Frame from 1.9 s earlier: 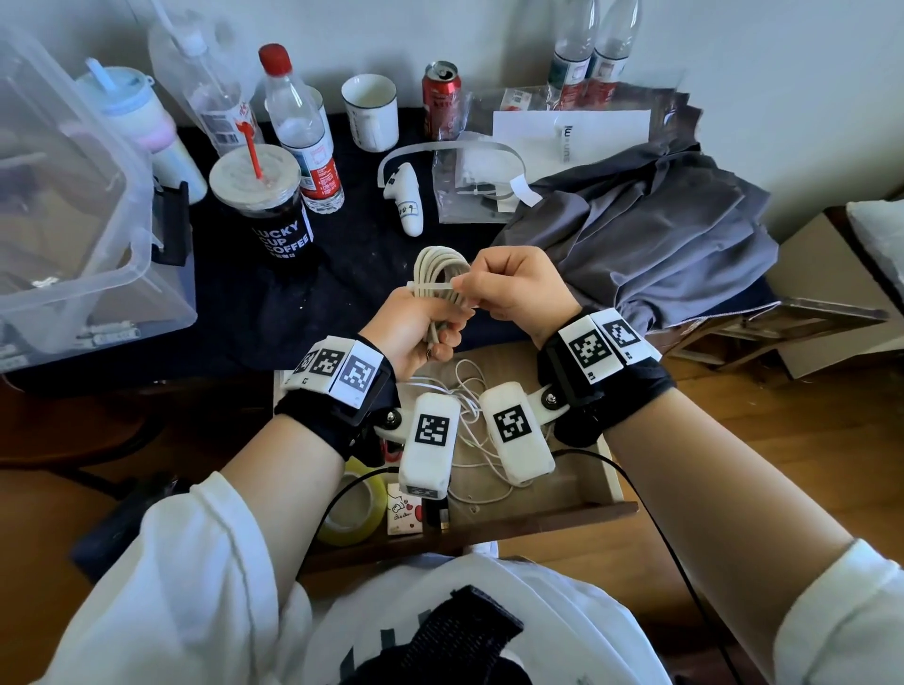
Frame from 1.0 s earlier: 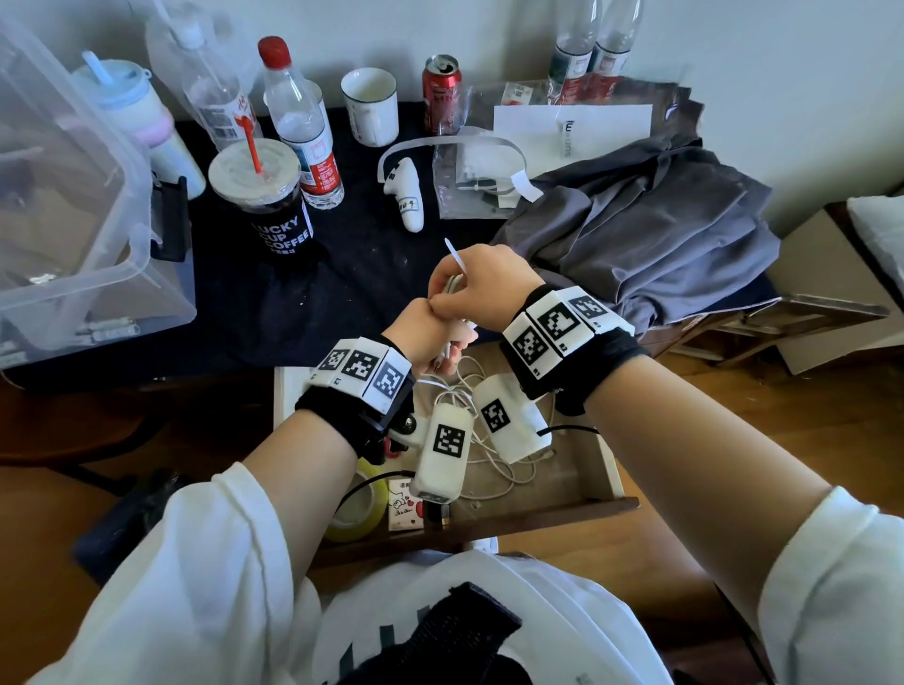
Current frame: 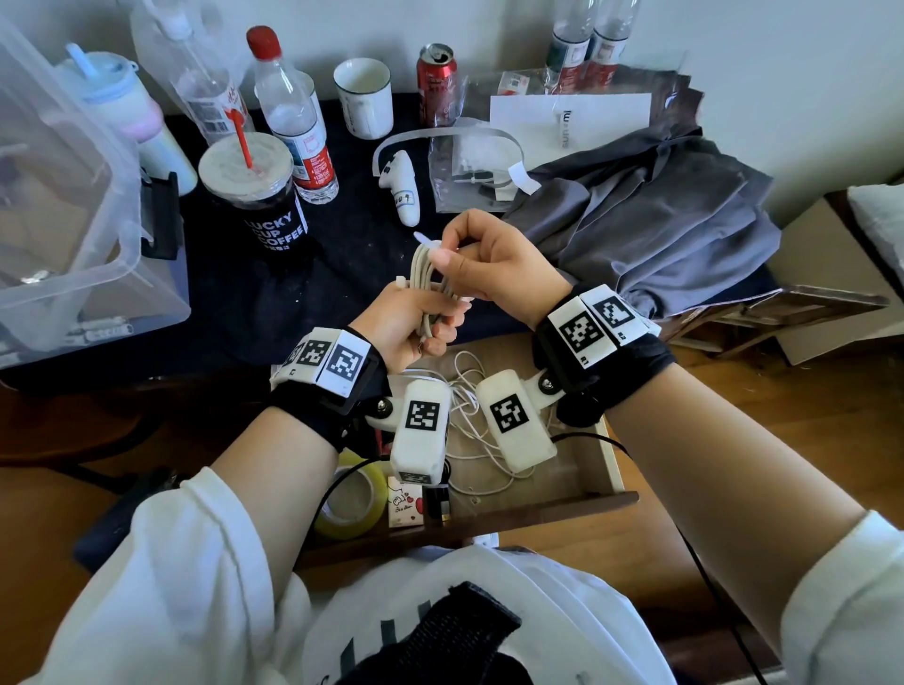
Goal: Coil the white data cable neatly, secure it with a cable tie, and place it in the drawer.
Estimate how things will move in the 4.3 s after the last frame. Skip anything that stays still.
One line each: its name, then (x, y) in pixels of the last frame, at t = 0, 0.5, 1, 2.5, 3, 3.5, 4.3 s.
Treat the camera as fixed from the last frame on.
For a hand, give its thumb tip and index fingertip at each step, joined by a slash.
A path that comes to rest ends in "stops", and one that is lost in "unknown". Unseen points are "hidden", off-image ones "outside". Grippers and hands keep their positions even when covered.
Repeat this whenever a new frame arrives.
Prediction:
white cable tie: (427, 244) (410, 278) (411, 278) (412, 278) (412, 279) (410, 278) (447, 257)
left hand: (462, 308)/(464, 306) (462, 307)/(458, 298) (462, 309)/(454, 297) (456, 310)/(454, 300) (462, 310)/(457, 303) (451, 309)/(453, 299) (457, 290)/(458, 285)
right hand: (433, 259)/(451, 261) (423, 277)/(461, 273) (422, 274)/(459, 273) (417, 274)/(454, 277) (425, 273)/(462, 275) (413, 275)/(450, 280) (449, 251)/(493, 254)

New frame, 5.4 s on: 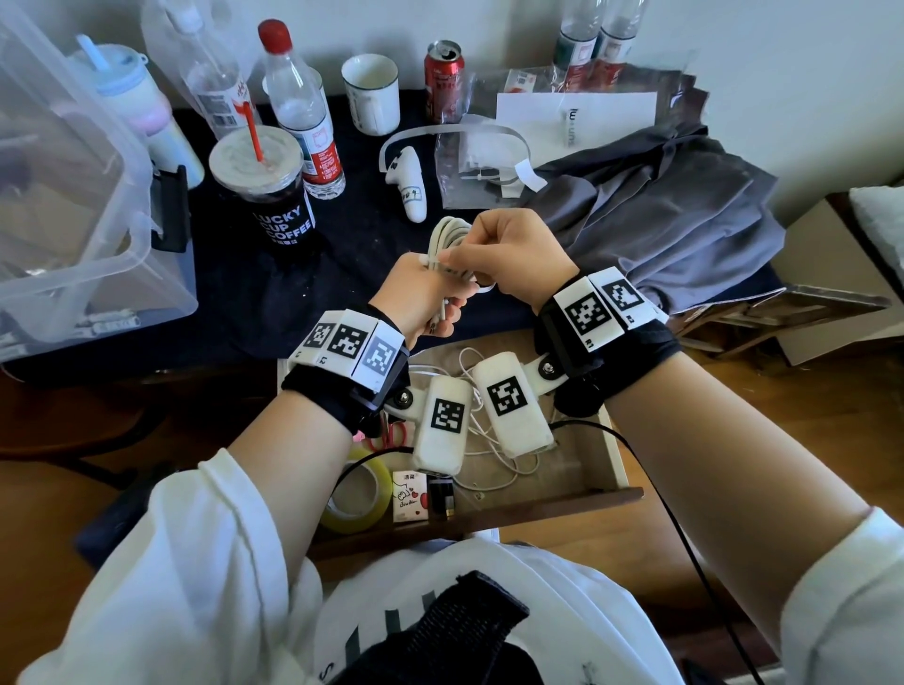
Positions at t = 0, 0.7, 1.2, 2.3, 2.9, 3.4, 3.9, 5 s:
coiled white data cable: (446, 257) (452, 237) (468, 291) (442, 295) (428, 282) (443, 286) stops
white cable tie: (431, 261) hidden hidden (442, 292) (468, 309) (460, 304) hidden (495, 269)
left hand: (467, 295)/(468, 287) (465, 290)/(471, 288) (470, 322)/(476, 312) (474, 328)/(462, 324) (457, 312)/(463, 308) (469, 286)/(457, 293) (466, 276)/(458, 297) (439, 282)/(469, 289)
right hand: (435, 257)/(473, 259) (434, 256)/(467, 261) (431, 274)/(437, 276) (435, 276)/(466, 281) (454, 295)/(464, 311) (463, 315)/(465, 332) (457, 309)/(479, 327) (491, 260)/(491, 261)

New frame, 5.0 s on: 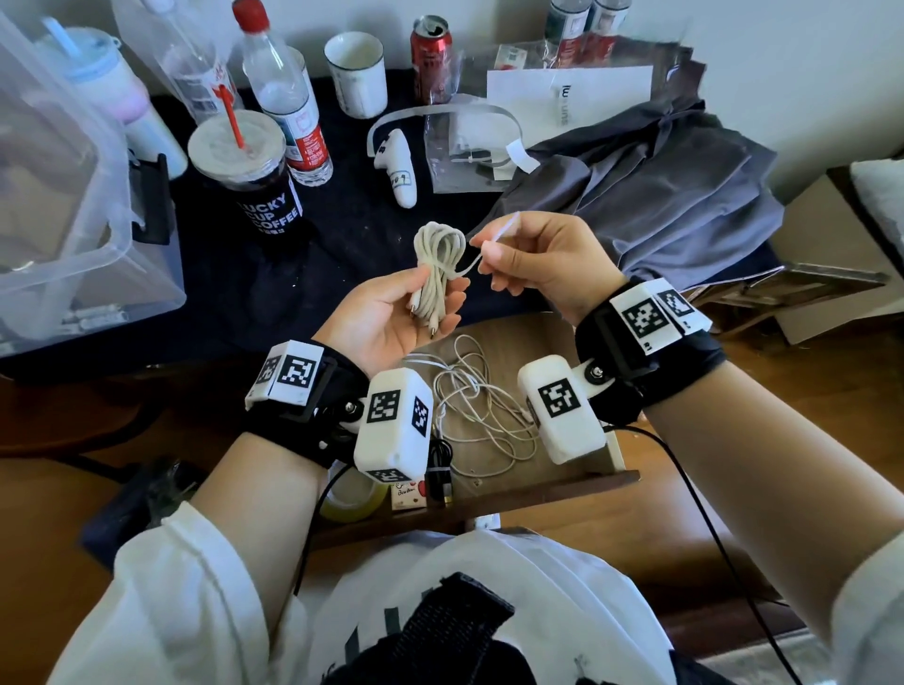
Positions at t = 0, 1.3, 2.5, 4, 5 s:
coiled white data cable: (436, 268) (461, 290) (472, 302) (461, 318) (454, 364)
white cable tie: (483, 254) (465, 290) hidden (461, 316) (455, 365)
left hand: (427, 269)/(459, 276) (471, 304)/(456, 287) (486, 319)/(469, 297) (468, 336)/(459, 320) (439, 358)/(462, 374)
right hand: (479, 246)/(479, 246) (488, 282)/(498, 279) (464, 296)/(464, 282) (448, 296)/(454, 295) (471, 396)/(461, 370)

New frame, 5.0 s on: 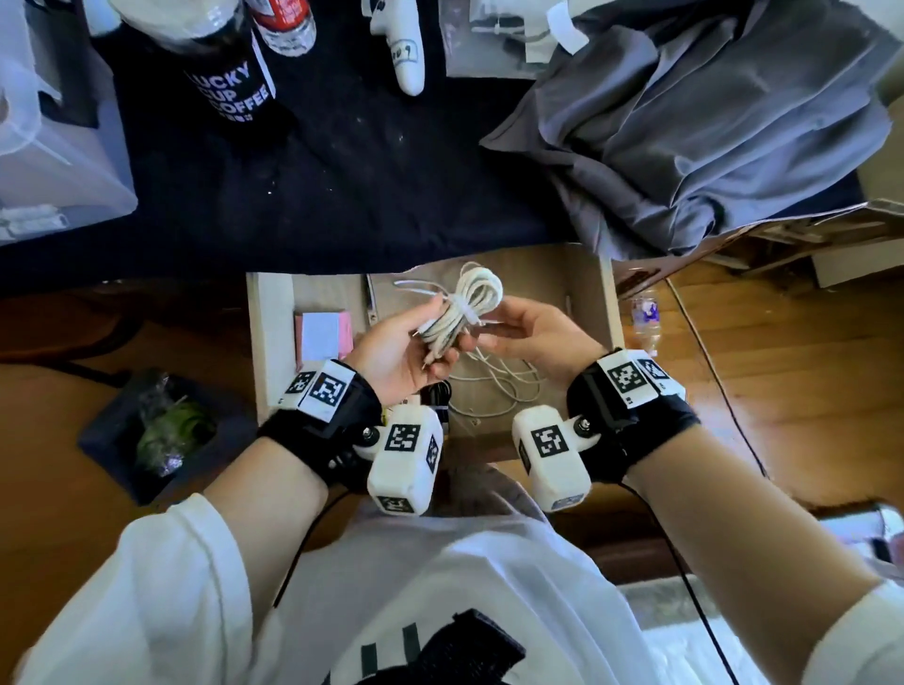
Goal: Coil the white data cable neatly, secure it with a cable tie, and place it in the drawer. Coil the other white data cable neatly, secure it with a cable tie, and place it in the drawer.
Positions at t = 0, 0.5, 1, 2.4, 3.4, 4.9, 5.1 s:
coiled white data cable: (460, 308) (435, 379) (392, 377) (463, 400) stops
white cable tie: (462, 308) (444, 378) (408, 370) (462, 392) hidden (463, 406) (463, 406)
tangled white data cable: (490, 367) (490, 367) (490, 367) (490, 367) (440, 269) (444, 271) (447, 272)
left hand: (443, 299)/(469, 320) (450, 368)/(454, 367) (400, 360)/(410, 367) (425, 391)/(430, 369) (445, 325)/(434, 301) (361, 150)/(382, 185) (387, 171)/(401, 196)
right hand: (478, 346)/(468, 314) (456, 373)/(450, 376) (467, 398)/(473, 403) (462, 403)/(467, 395) (469, 356)/(472, 348) (548, 280)/(550, 296) (578, 217)/(567, 244)

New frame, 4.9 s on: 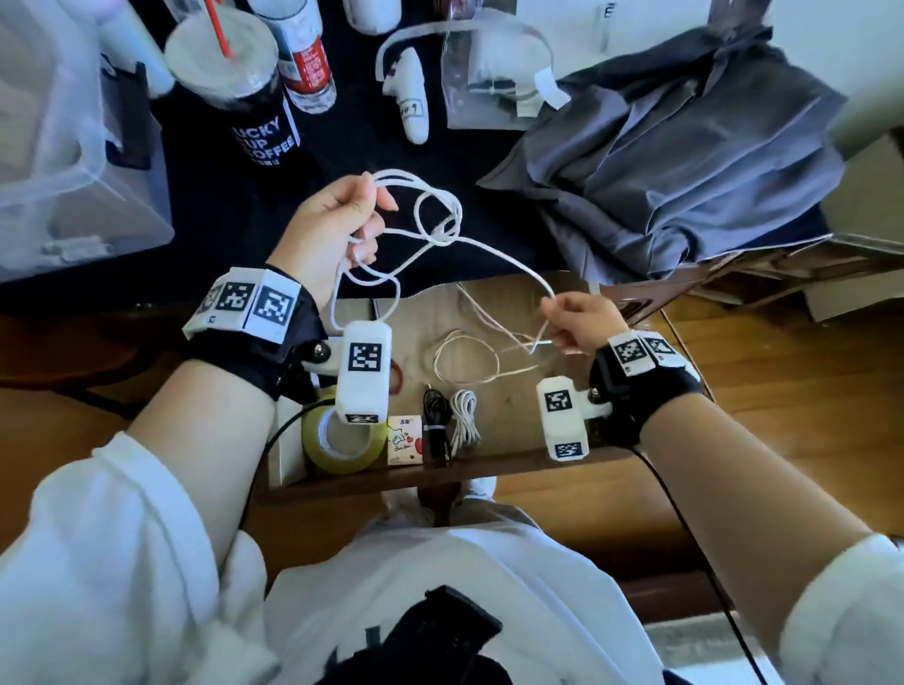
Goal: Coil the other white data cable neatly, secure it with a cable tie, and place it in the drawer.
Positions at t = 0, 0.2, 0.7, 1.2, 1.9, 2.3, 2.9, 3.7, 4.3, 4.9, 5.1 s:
tangled white data cable: (424, 233) (435, 230) (496, 195) (480, 168) (479, 168) (457, 282) (453, 295) (496, 237) (483, 282) (495, 184) (493, 183)
thin off-white cable: (483, 353) (502, 337) (521, 393) (507, 382) (496, 362) stops
left hand: (371, 181)/(388, 209) (393, 197)/(405, 218) (499, 200)/(489, 205) (454, 145)/(454, 175) (475, 153)/(484, 194) (448, 290)/(465, 283) (452, 306)/(467, 289) (404, 254)/(421, 256) (334, 213)/(347, 203) (477, 294)/(481, 251) (473, 301)/(483, 297)
right hand: (540, 298)/(542, 312) (561, 238)/(552, 261) (557, 199)/(550, 171) (546, 275)/(553, 307) (505, 301)/(495, 268) (604, 256)/(591, 267) (484, 284)/(483, 263) (528, 205)/(519, 217) (507, 267)/(495, 245) (518, 160)/(500, 149) (511, 166)/(491, 151)

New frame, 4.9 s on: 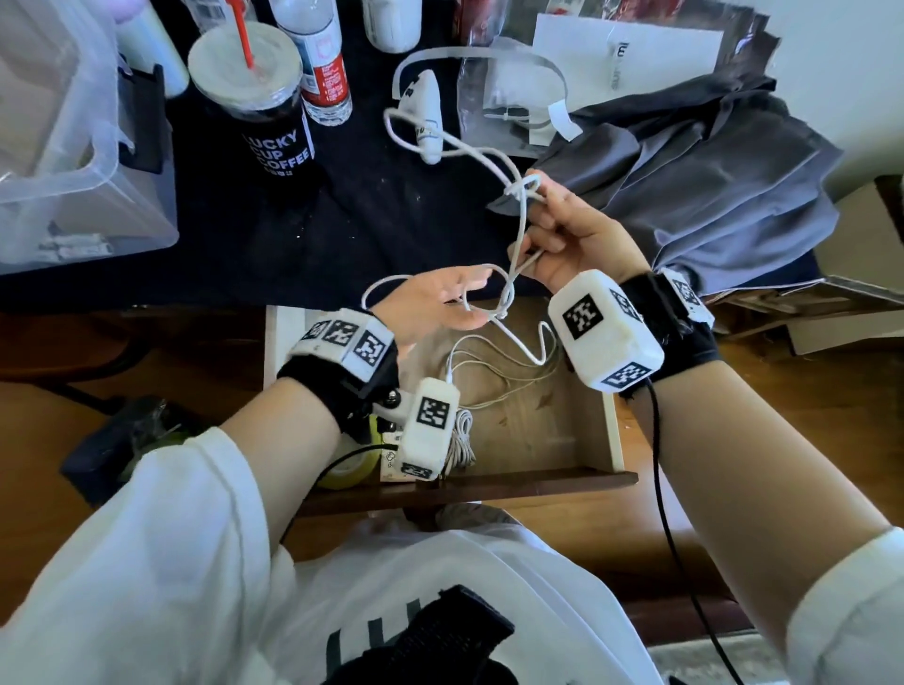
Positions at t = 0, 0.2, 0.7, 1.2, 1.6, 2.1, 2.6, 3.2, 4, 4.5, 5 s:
tangled white data cable: (513, 219) (511, 217) (444, 239) (442, 238) (486, 248) (502, 283) (502, 284) (513, 286) (511, 302) (499, 302) (528, 294)
left hand: (487, 322)/(491, 279) (481, 328)/(491, 324) (421, 235)/(431, 232) (439, 252)/(449, 212) (477, 232)/(498, 238) (492, 253)/(511, 264) (503, 258)/(521, 278) (507, 264)/(522, 283) (516, 278)/(520, 301) (496, 255)/(492, 283) (359, 263)/(366, 286)
right hand: (537, 197)/(520, 185) (530, 203)/(511, 187) (565, 244)/(522, 264) (541, 237)/(534, 239) (539, 250)/(544, 249) (567, 252)/(573, 258) (554, 259)/(555, 261) (529, 269)/(530, 269) (519, 284)/(519, 284) (491, 288)/(515, 275) (558, 249)/(576, 240)

